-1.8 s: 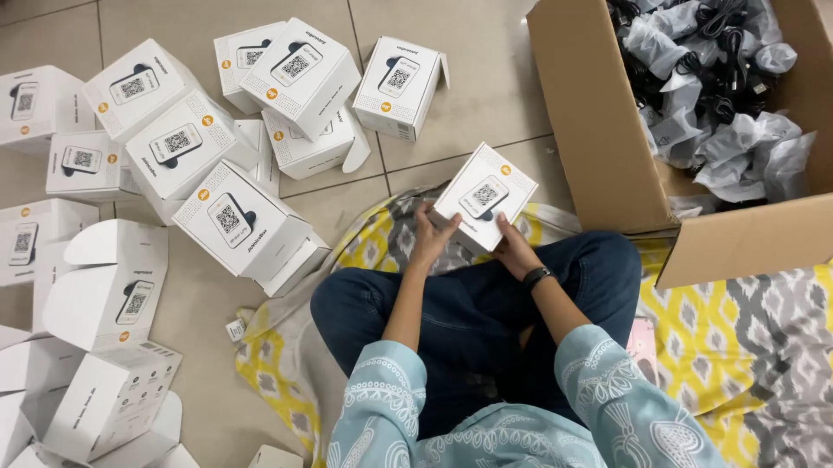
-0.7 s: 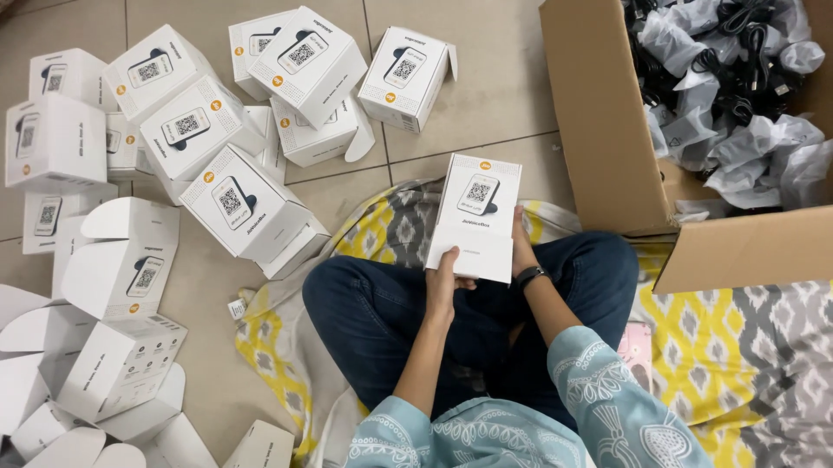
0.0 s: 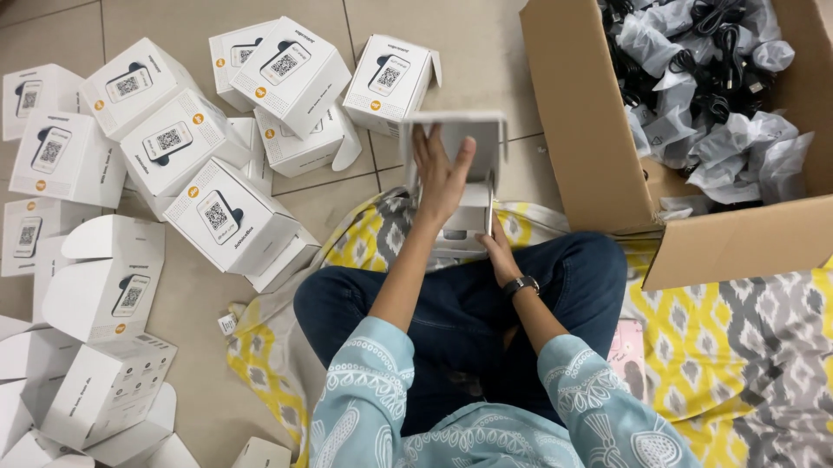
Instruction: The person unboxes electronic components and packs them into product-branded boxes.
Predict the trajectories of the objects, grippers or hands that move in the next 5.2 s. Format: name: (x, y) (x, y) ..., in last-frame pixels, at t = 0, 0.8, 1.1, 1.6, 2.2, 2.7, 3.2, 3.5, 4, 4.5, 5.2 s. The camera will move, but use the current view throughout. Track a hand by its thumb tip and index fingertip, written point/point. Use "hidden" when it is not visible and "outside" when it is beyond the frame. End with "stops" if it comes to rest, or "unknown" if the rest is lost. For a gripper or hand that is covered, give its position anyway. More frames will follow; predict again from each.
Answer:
left hand: (456, 142)/(446, 123) (447, 237)/(460, 178) (446, 220)/(460, 169) (450, 220)/(456, 209) (464, 248)/(453, 234) (466, 249)/(454, 235) (678, 194)/(678, 166) (661, 179)/(656, 172) (676, 156)/(682, 155) (677, 169)/(676, 168) (667, 178)/(655, 175)
right hand: (479, 235)/(486, 206) (474, 240)/(486, 205) (477, 241)/(484, 204) (477, 237)/(486, 208) (480, 225)/(486, 210) (493, 213)/(497, 205) (724, 166)/(735, 152) (707, 163)/(719, 148) (695, 163)/(700, 148) (686, 165)/(695, 143) (639, 163)/(634, 152)

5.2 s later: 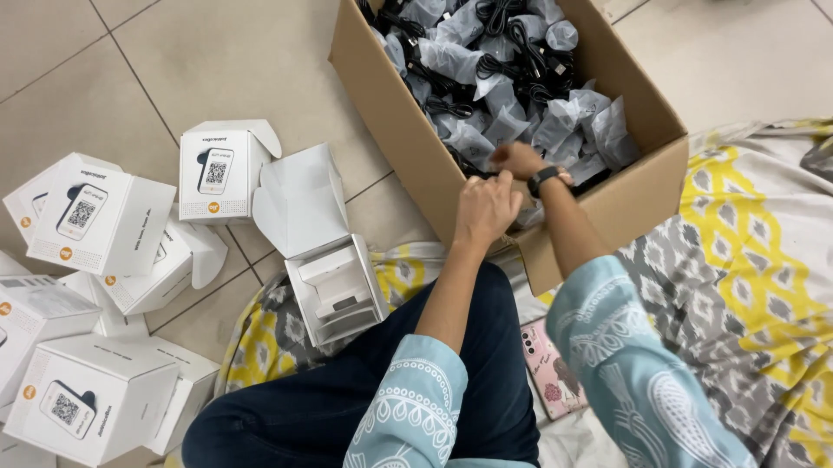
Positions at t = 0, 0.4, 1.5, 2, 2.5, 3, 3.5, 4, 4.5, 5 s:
coiled black cable: hidden hidden hidden hidden (500, 111) (529, 128) (329, 271) (354, 302) stops
adapter in translucent bag: hidden hidden hidden hidden (551, 122) (560, 127) (381, 260) (385, 268) (362, 283) (372, 287)
left hand: (513, 187)/(503, 186) (509, 189)/(501, 187) (509, 183)/(503, 185) (507, 180)/(501, 180) (503, 180)/(496, 181) (483, 220)/(474, 205) (353, 269)/(350, 258) (360, 320)/(348, 294) (356, 299)/(357, 289) (366, 321)/(323, 291)
right hand: (497, 164)/(490, 155) (490, 172)/(492, 166) (469, 171)/(466, 167) (480, 175)/(482, 171) (498, 135)/(505, 138) (529, 149)/(533, 146) (381, 313)/(374, 296) (391, 303)/(380, 299) (383, 314)/(378, 292) (379, 303)/(377, 292)

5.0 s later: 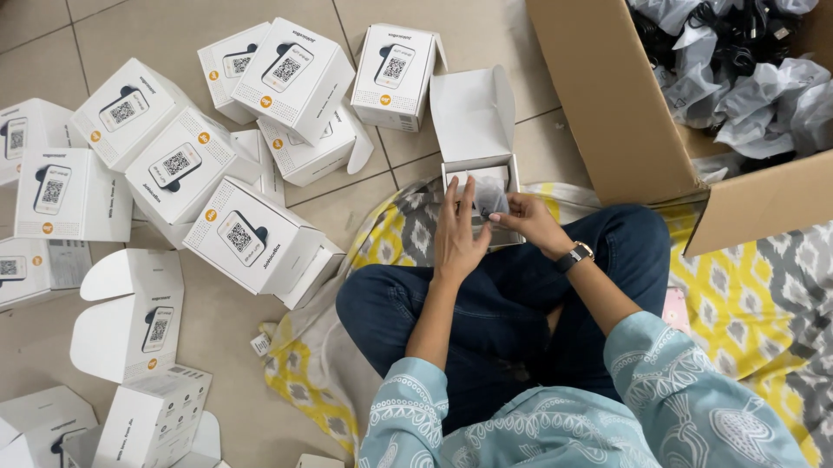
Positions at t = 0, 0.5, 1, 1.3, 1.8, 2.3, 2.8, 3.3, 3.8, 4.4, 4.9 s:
adapter in translucent bag: (489, 196) (478, 207) (458, 200) (473, 205) (476, 201) (476, 194) (471, 192) (475, 192) (475, 192) hidden hidden
left hand: (485, 220)/(460, 176) (487, 227)/(468, 194) (464, 206)/(438, 182) (481, 217)/(470, 188) (476, 211)/(472, 180) (475, 203)/(465, 180) (477, 209)/(467, 190) (463, 235)/(464, 232) (465, 207)/(463, 207) (466, 213)/(475, 190) (469, 210)/(472, 177)
right hand: (493, 213)/(488, 205) (486, 231)/(492, 215) (495, 230)/(502, 224) (484, 235)/(503, 226) (483, 235)/(500, 214) (483, 235)/(501, 216) (483, 233)/(500, 211) (480, 241)/(497, 214) (482, 241)/(499, 198) (485, 231)/(485, 199) (484, 230)/(497, 197)

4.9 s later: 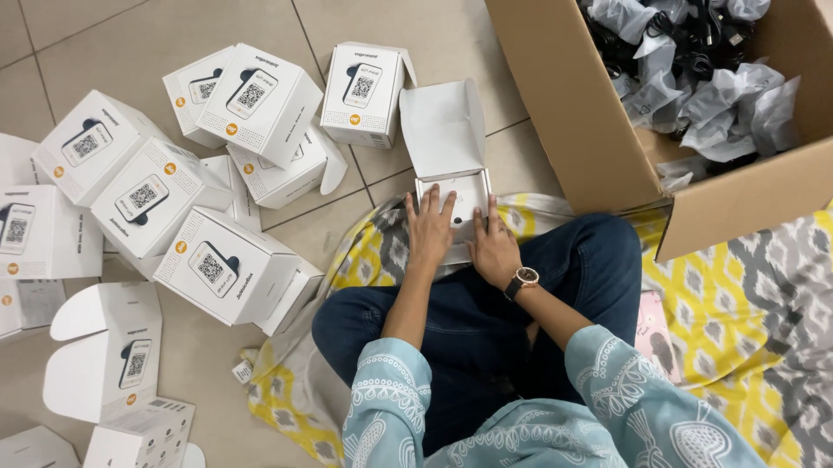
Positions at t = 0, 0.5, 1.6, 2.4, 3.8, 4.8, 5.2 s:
white product box with QR print: (450, 198) (446, 199) (460, 210) (459, 220) (453, 212) (449, 199) (448, 201)
left hand: (449, 224)/(450, 191) (431, 169)/(405, 157) (442, 235)/(431, 210) (400, 268)/(402, 266) (470, 268)/(459, 246) (453, 250)/(416, 237) (432, 221)/(427, 235)
right hand: (466, 243)/(476, 209) (464, 243)/(476, 207) (493, 228)/(488, 221) (540, 188)/(532, 176) (479, 223)/(494, 226) (468, 249)/(488, 227) (484, 224)/(486, 224)

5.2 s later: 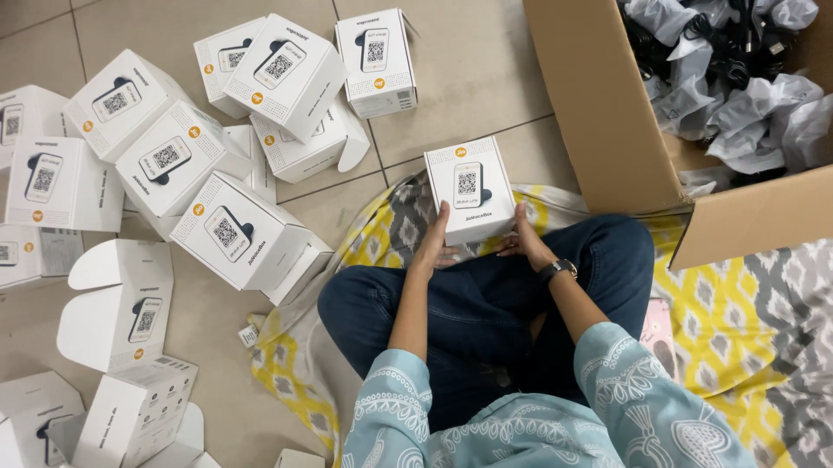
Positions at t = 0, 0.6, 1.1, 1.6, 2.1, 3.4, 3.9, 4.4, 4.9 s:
white product box with QR print: (470, 190) (488, 192) outside (766, 367) (759, 362) stops
white product box with QR print: (234, 231) (234, 231) (234, 231) (234, 231) (234, 231) (234, 231) (242, 217) (299, 207) (468, 196)
left hand: (453, 208)/(445, 222) (465, 226)/(461, 216) (783, 358)/(752, 298) (690, 358)/(675, 333) (679, 364)/(666, 344) (365, 243)/(362, 229) (258, 257)/(225, 290) (313, 243)/(264, 253) (455, 221)/(431, 211)
right hand: (504, 216)/(505, 217) (531, 231)/(529, 217) (792, 424)/(778, 384) (727, 399)/(721, 395) (711, 368)/(766, 410) (534, 208)/(573, 166) (301, 238)/(301, 192) (322, 210)/(322, 181) (498, 223)/(499, 219)

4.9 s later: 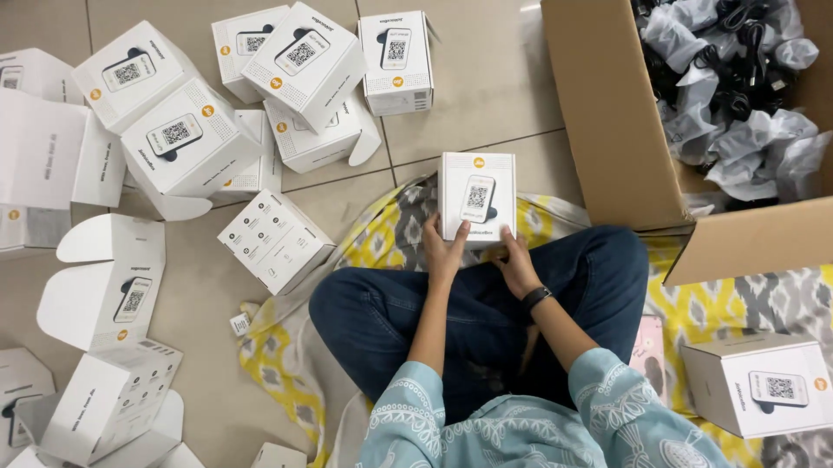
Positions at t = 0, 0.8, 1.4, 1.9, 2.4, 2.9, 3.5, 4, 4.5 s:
white product box with QR print: (478, 199) (481, 198) (487, 193) (480, 192) (475, 232) (468, 197) (463, 193) stops
left hand: (466, 221)/(440, 211) (455, 219)/(444, 228) (417, 235)/(435, 231) (486, 237)/(502, 243) (499, 279)/(520, 283) (498, 173)/(466, 132) (471, 211)/(470, 168) (469, 222)/(471, 215) (469, 228)/(460, 219)
right hand: (506, 227)/(506, 224) (516, 223)/(507, 227) (526, 217)/(498, 238) (515, 241)/(498, 244) (498, 267)/(498, 280) (462, 256)/(475, 227) (452, 252)/(473, 224) (461, 254)/(470, 244) (458, 254)/(470, 241)

